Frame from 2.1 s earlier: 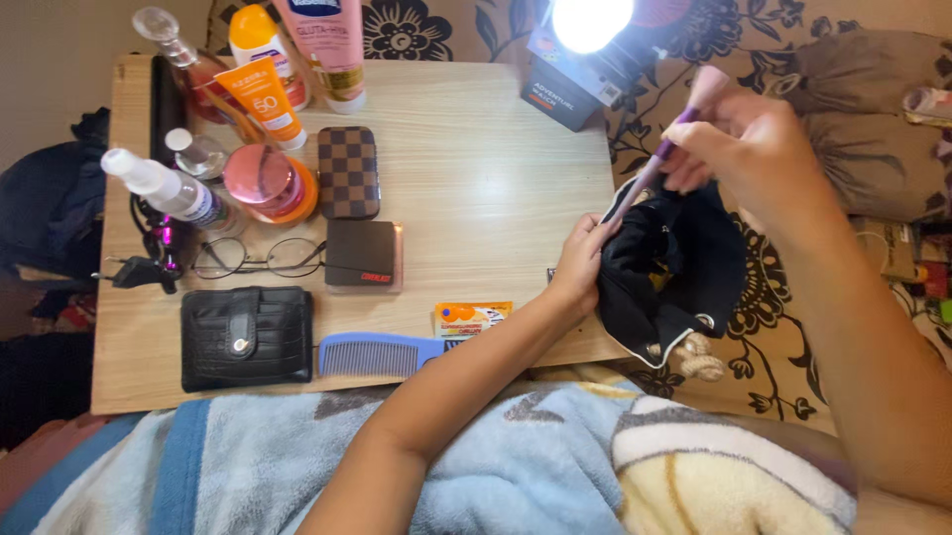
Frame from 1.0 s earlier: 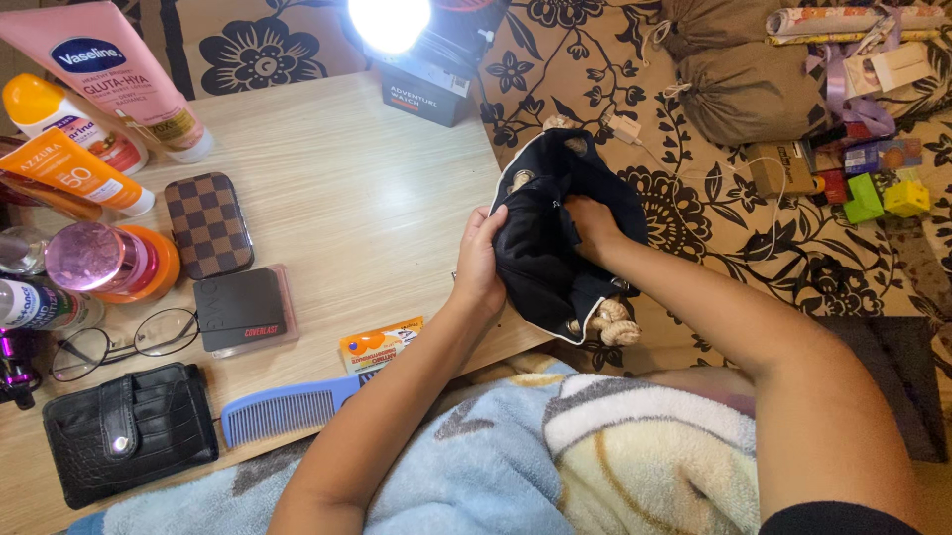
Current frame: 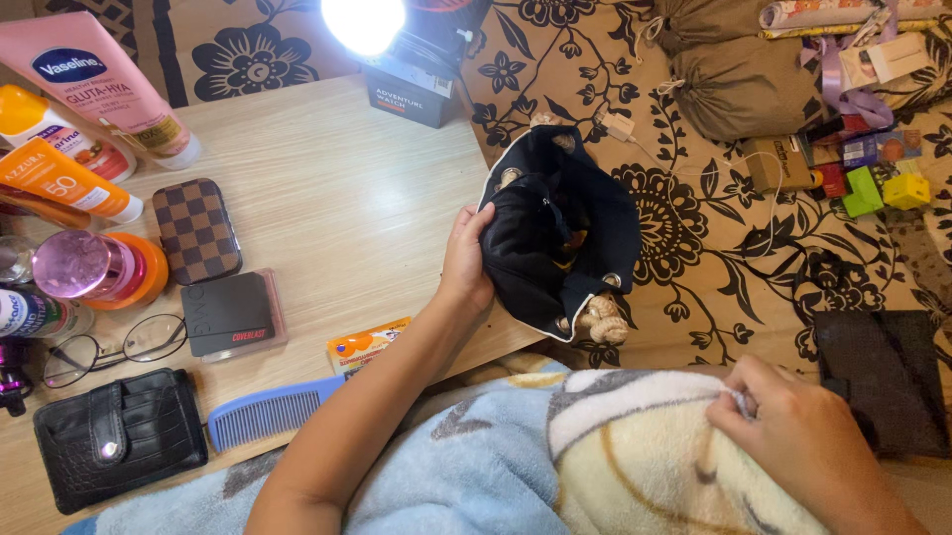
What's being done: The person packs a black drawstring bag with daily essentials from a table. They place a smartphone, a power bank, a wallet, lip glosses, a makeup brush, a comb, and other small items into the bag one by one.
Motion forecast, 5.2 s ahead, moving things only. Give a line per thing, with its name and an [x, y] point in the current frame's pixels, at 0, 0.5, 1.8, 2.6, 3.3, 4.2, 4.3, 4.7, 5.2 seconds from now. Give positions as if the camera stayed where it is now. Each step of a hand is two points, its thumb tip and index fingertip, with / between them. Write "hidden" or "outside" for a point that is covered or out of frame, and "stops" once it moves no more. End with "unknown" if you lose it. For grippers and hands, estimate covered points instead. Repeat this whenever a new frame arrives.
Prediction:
black drawstring bag: [559, 233] [565, 227] [592, 197] [551, 234] [543, 237] [555, 239] [560, 246] [581, 221] [599, 193]
orange card of hair pins: [369, 345] [369, 345] [366, 303] [600, 209] hidden hidden hidden hidden hidden
left hand: [488, 205]/[488, 213] [500, 195]/[498, 203] [537, 188]/[539, 183] [484, 206]/[483, 212] [476, 212]/[476, 217] [489, 207]/[489, 214] [493, 205]/[493, 213] [489, 203]/[497, 197] [545, 188]/[545, 190]
right hand: [711, 404]/[741, 396] [731, 360]/[734, 351] [391, 302]/[391, 274] [599, 206]/[603, 211] [544, 221]/[540, 202] [568, 200]/[572, 201] [554, 216]/[557, 210] [449, 263]/[448, 250] [423, 305]/[426, 293]

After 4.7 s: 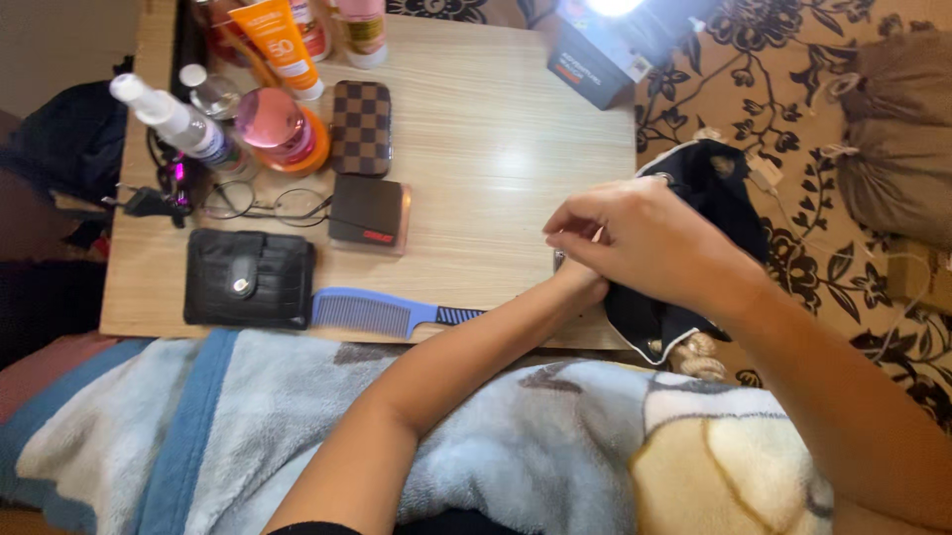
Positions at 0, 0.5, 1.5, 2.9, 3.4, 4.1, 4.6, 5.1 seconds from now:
black drawstring bag: [687, 253] [711, 232] [682, 275] [649, 252] [651, 256] [671, 277] [716, 227] [733, 228]
metal eyelash curler: [559, 260] [564, 247] [572, 226] hidden hidden hidden hidden hidden
left hand: [601, 202]/[610, 199] [656, 208]/[654, 210] [644, 215]/[642, 216] [591, 204]/[594, 211] [594, 204]/[595, 212] [621, 201]/[639, 191] [668, 200]/[670, 204] [688, 201]/[689, 206]
right hand: [560, 243]/[560, 230] [505, 273]/[511, 263] [577, 196]/[585, 170] [653, 205]/[637, 214] [629, 216]/[627, 212] [598, 209]/[600, 193] [464, 315]/[466, 293] [462, 308]/[461, 283]

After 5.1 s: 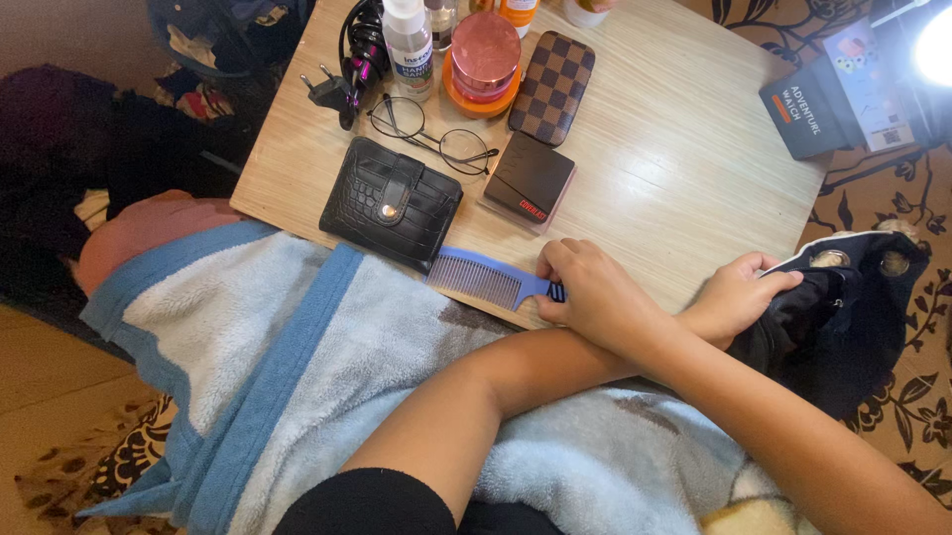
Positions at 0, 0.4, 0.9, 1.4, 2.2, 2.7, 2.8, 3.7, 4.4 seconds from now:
black drawstring bag: [833, 320] [835, 317] [821, 316] [767, 336] [730, 301] [737, 311] [730, 310] [805, 309] [818, 341]
blue comb: [503, 281] [505, 281] [570, 238] [902, 350] [728, 335] hidden hidden hidden hidden
left hand: [796, 275]/[793, 279] [797, 276]/[791, 281] [797, 298]/[783, 282] [741, 266]/[746, 268] [701, 248]/[701, 244] [697, 264]/[708, 256] [703, 259]/[714, 259] [734, 241]/[743, 243] [632, 298]/[656, 293]
right hand: [542, 299]/[549, 275] [550, 293]/[540, 263] [613, 270]/[603, 234] [912, 379]/[906, 370] [701, 284]/[694, 297] [647, 265]/[636, 278] [673, 282]/[667, 303] [931, 296]/[902, 294] outside

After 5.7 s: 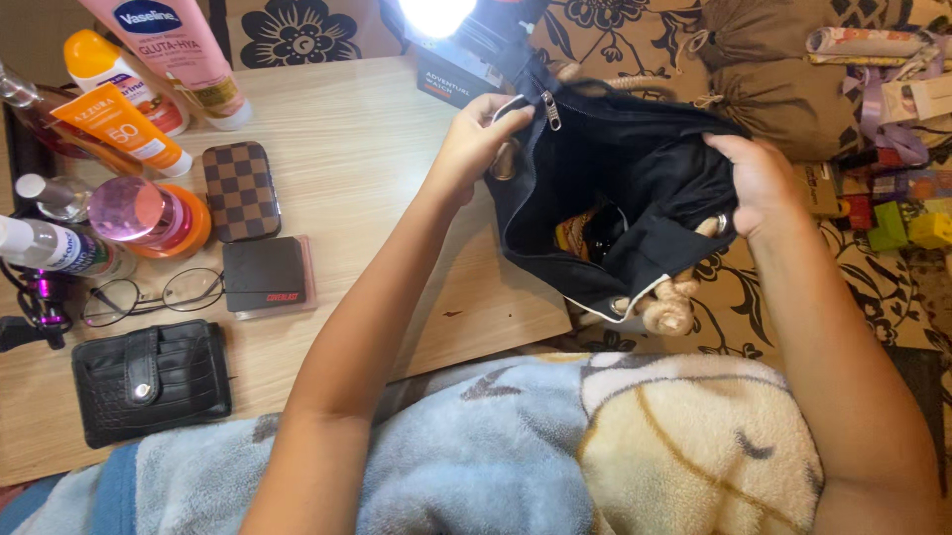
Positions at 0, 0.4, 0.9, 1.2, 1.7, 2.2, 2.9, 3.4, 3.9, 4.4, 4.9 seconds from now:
black drawstring bag: [613, 201] [607, 210] [620, 206] [613, 214] [613, 217] [602, 237] [660, 190] [664, 186] [637, 230] [620, 217] [623, 218]
black square powder compact: [265, 273] [265, 273] [265, 273] [265, 273] [265, 273] [265, 273] [286, 267] [326, 241] [618, 177] hidden hidden
left hand: [527, 117]/[519, 111] [537, 220]/[529, 134] [535, 224]/[550, 205] [528, 233]/[543, 225] [536, 247]/[540, 207] [548, 247]/[541, 206] [587, 239]/[582, 197] [593, 238]/[589, 198] [566, 241]/[560, 199] [552, 247]/[548, 201] [550, 247]/[546, 203]
right hand: [710, 135]/[691, 136] [665, 166]/[655, 163] [699, 160]/[708, 154] [671, 189]/[704, 179] [675, 193]/[698, 150] [589, 181]/[597, 131] [335, 305]/[290, 220] [381, 275]/[362, 204] [651, 177]/[604, 151] [554, 208]/[566, 187] [576, 199]/[584, 195]

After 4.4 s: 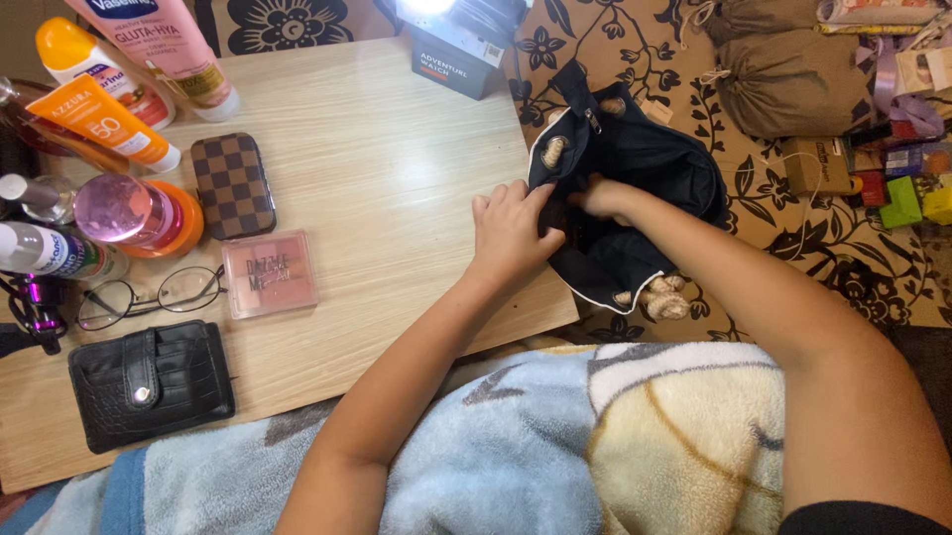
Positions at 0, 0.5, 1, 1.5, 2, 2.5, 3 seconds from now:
black drawstring bag: [625, 201] [628, 201] [630, 209] [659, 176] [662, 166] [669, 159] [646, 210]
pink blush compact: [269, 275] [269, 275] [269, 275] [269, 275] [289, 268] [308, 254] [588, 156]
left hand: [556, 233]/[551, 186] [553, 233]/[548, 188] [560, 232]/[555, 187] [586, 223]/[580, 187] [603, 217]/[598, 175] [607, 218]/[599, 179] [585, 222]/[576, 183]
right hand: [557, 193]/[568, 171] [579, 183]/[586, 179] [576, 166]/[585, 182] [390, 260]/[378, 225] [359, 296]/[337, 234] [387, 282]/[374, 216] [623, 184]/[580, 135]

